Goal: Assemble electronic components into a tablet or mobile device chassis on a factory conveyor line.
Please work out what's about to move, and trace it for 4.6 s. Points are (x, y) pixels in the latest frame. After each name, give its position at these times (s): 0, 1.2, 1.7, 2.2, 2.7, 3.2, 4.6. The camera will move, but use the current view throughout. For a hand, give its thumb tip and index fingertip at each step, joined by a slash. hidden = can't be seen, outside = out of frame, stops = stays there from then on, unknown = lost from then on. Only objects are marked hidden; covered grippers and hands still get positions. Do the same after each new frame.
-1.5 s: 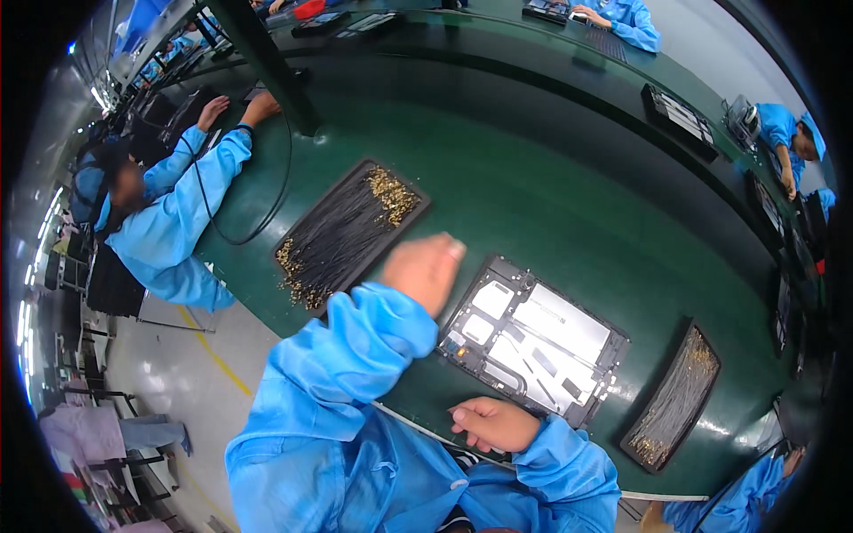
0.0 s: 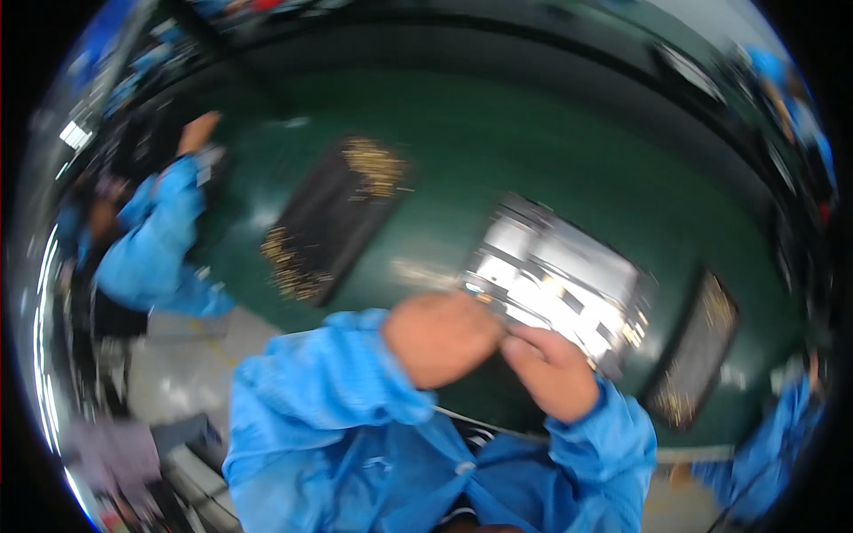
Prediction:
white-wrapped pointed tool: hidden (569, 344) (547, 333) (551, 324) (555, 316) (552, 334) hidden
left hand: (476, 340)/(489, 321) (505, 333)/(515, 325) (499, 334)/(509, 324) (496, 335)/(507, 321) (444, 280)/(453, 289) (496, 335)/(498, 344) (462, 301)/(481, 322)
right hand: (514, 344)/(507, 334) (606, 333)/(601, 311) (573, 329)/(574, 312) (527, 316)/(529, 317) (594, 290)/(582, 277) (571, 292)/(565, 277) (673, 433)/(669, 431)

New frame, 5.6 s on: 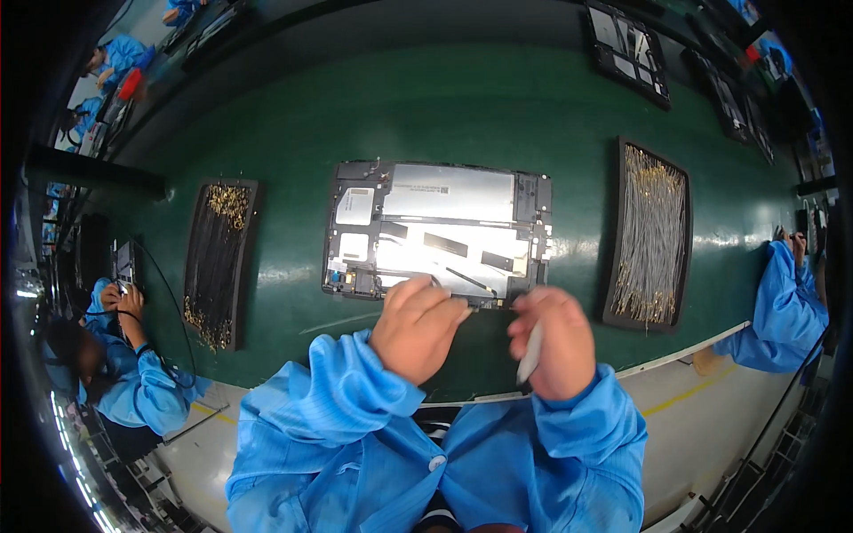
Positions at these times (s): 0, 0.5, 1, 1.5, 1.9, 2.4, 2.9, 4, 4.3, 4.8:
open tablet chassis: (437, 233) (442, 232) (444, 234) (443, 229) (439, 233) (443, 236) (368, 111) (176, 124) stops
open tablet chassis: (626, 51) (626, 51) (626, 51) (626, 51) (626, 51) (626, 51) (626, 51) (626, 51) (626, 51) (451, 18)
white-wrapped pointed tool: (529, 354) (520, 303) (506, 301) (473, 286) (545, 344) (556, 344) hidden (519, 258) (521, 120) (485, 132)
left hand: (455, 321)/(462, 307) (459, 310)/(466, 295) (457, 311)/(466, 297) (427, 296)/(439, 279) (340, 249)/(343, 246) (357, 234)/(368, 242) (280, 123)/(300, 129) (400, 231)/(392, 209) (406, 231)/(395, 213) (381, 210)/(379, 201)
right hand: (531, 304)/(517, 301) (554, 289)/(550, 265) (534, 291)/(530, 275) (487, 275)/(484, 266) (551, 280)/(542, 280) (557, 279)/(552, 278) (561, 291)/(559, 281) (522, 195)/(528, 190) (541, 73)/(520, 91) (496, 72)/(484, 89)

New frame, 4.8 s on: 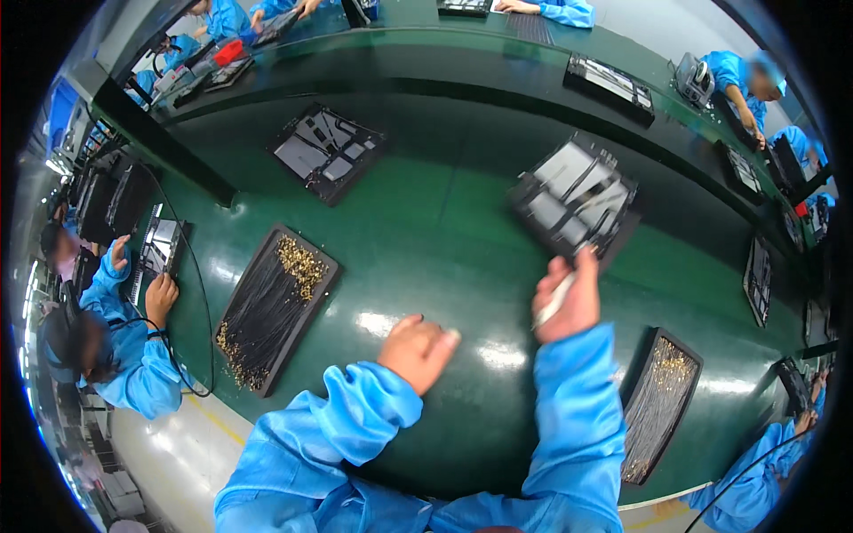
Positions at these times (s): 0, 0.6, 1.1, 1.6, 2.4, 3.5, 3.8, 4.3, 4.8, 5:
open tablet chassis: (574, 200) (448, 431) (468, 417) (468, 417) (468, 417) (470, 400) (470, 397) (467, 391) (485, 391) (468, 385)
white-wrapped pointed tool: (553, 301) (407, 482) (423, 483) (440, 483) hidden (460, 442) (449, 443) (511, 421) (515, 448) (517, 460)
thin black antenna cable: hidden hidden (295, 287) (290, 297) (409, 432) hidden hidden (353, 425) (363, 409) (356, 393)
left hand: (442, 340)/(441, 327) (390, 371)/(397, 351) (290, 295)/(287, 292) (285, 303)/(280, 298) (388, 432)/(395, 423) (418, 439)/(424, 431) (418, 440)/(424, 431) (397, 442)/(396, 434) (392, 419)/(396, 427) (357, 381)/(373, 388)
right hand: (584, 250)/(567, 259) (386, 496)/(386, 477) (386, 464)/(385, 454) (389, 451)/(386, 442) (443, 435)/(435, 427) (489, 434)/(493, 411) (476, 438)/(478, 418) (550, 397)/(529, 383) (584, 442)/(587, 430) (556, 438)/(541, 452)

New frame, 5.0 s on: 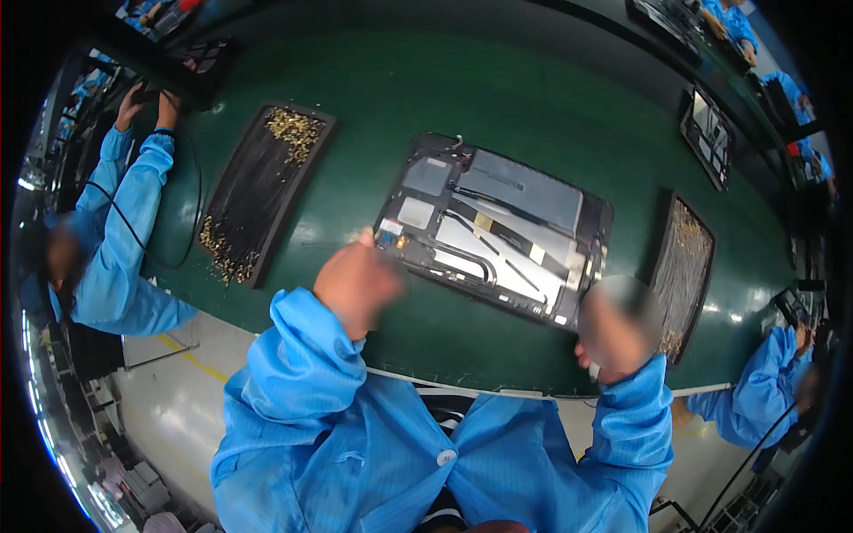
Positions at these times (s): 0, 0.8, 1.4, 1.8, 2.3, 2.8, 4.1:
open tablet chassis: (493, 229) (478, 234) (473, 231) (473, 230) (473, 230) (469, 226) (480, 221)
white-wrapped pointed tool: (561, 314) (570, 364) (561, 369) (560, 370) (556, 369) (550, 367) (543, 361)
thin black antenna cable: (363, 256) (334, 187) hidden hidden hidden hidden hidden
left hand: (364, 237)/(383, 249) (435, 283)/(464, 283) (433, 285)/(459, 276) (432, 282)/(461, 270) (439, 293)/(451, 276) (442, 310)/(454, 296) (390, 288)/(401, 272)
right hand: (595, 294)/(577, 319) (578, 295)/(550, 320) (583, 289)/(543, 311) (583, 289)/(539, 310) (582, 290)/(537, 310) (574, 288)/(530, 311) (560, 295)/(527, 313)

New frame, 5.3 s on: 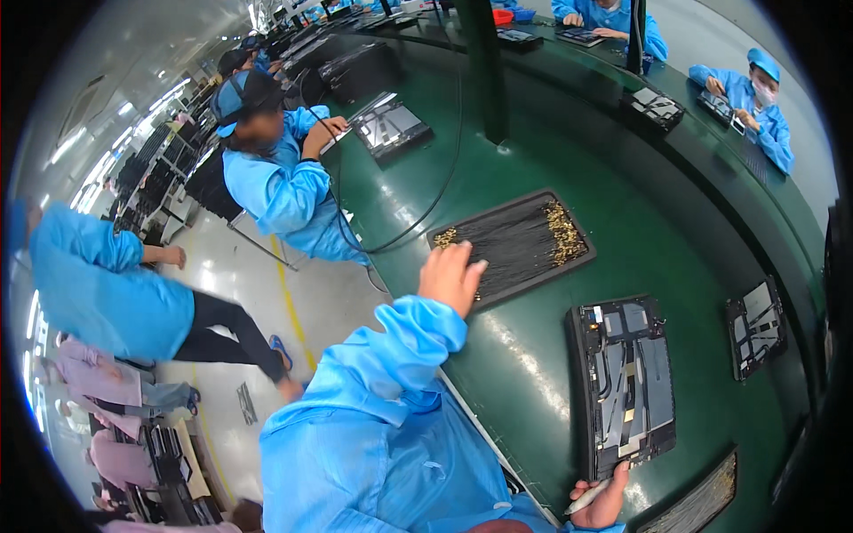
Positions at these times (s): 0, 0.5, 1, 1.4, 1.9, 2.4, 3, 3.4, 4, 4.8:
white-wrapped pointed tool: (585, 498) (583, 494) (591, 503) (614, 491) hidden hidden hidden hidden hidden (619, 454)
thin black antenna cable: hidden hidden (555, 291) (553, 378) hidden hidden (631, 356) stops
thin gray antenna cable: hidden hidden hidden hidden hidden hidden outside outside (568, 475) (586, 436)
left hand: (481, 270)/(464, 243) (532, 313)/(532, 328) (571, 308)/(566, 313) (549, 400)/(543, 395) (562, 388)/(557, 395) (562, 365)/(545, 382) (555, 348)/(544, 365) (556, 355)/(543, 364) (552, 468)/(577, 465) (573, 429)/(589, 428)
right hand: (625, 459)/(605, 460) (625, 460)/(598, 459) (623, 469)/(601, 475) (645, 458)/(638, 454) (613, 380)/(614, 373) (692, 442)/(687, 442) outside outside (578, 481)/(564, 483) (628, 467)/(635, 452)

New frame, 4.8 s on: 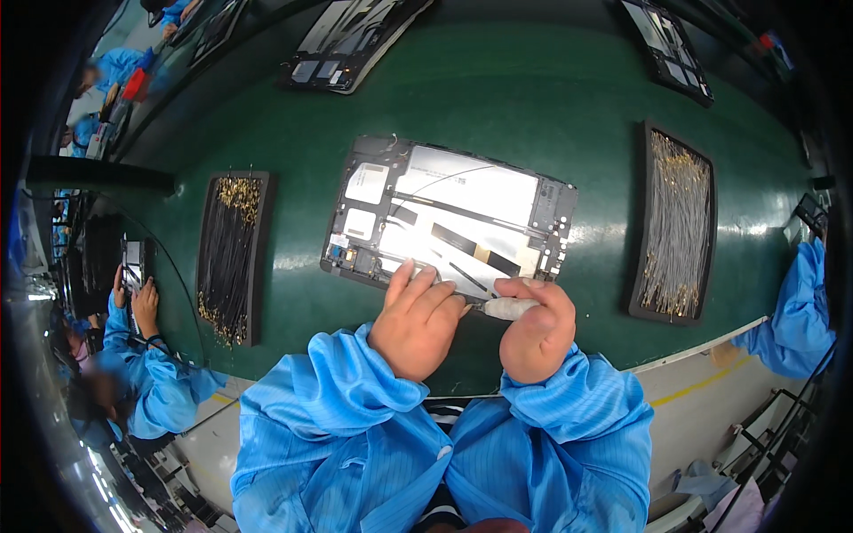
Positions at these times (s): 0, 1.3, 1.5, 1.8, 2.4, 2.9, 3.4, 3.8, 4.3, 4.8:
open tablet chassis: (449, 227) (445, 225) (446, 222) (442, 220) (440, 216) (411, 201) (410, 166) (382, 35) outside outside
open tablet chassis: (349, 43) (349, 43) (349, 43) (349, 43) (349, 43) (349, 43) (254, 45) (195, 27) (473, 265) (506, 246)
white-wrapped pointed tool: (507, 308) (506, 306) (506, 304) (502, 306) (493, 301) (558, 344) (543, 236) (522, 151) hidden hidden
left hand: (451, 312)/(458, 300) (455, 310)/(456, 301) (455, 309)/(456, 298) (454, 308)/(455, 298) (434, 298)/(438, 282) (311, 143)/(315, 155) (234, 99)/(242, 105) (168, 123)/(182, 111) (389, 292)/(403, 266) (257, 232)/(254, 234)
right hand: (532, 314)/(531, 279) (535, 308)/(534, 279) (534, 309)/(530, 279) (530, 312)/(523, 282) (499, 275)/(505, 258) (552, 277)/(538, 297) (554, 286)/(548, 294) (519, 87)/(509, 111) (454, 398)/(452, 385) (460, 355)/(456, 353)

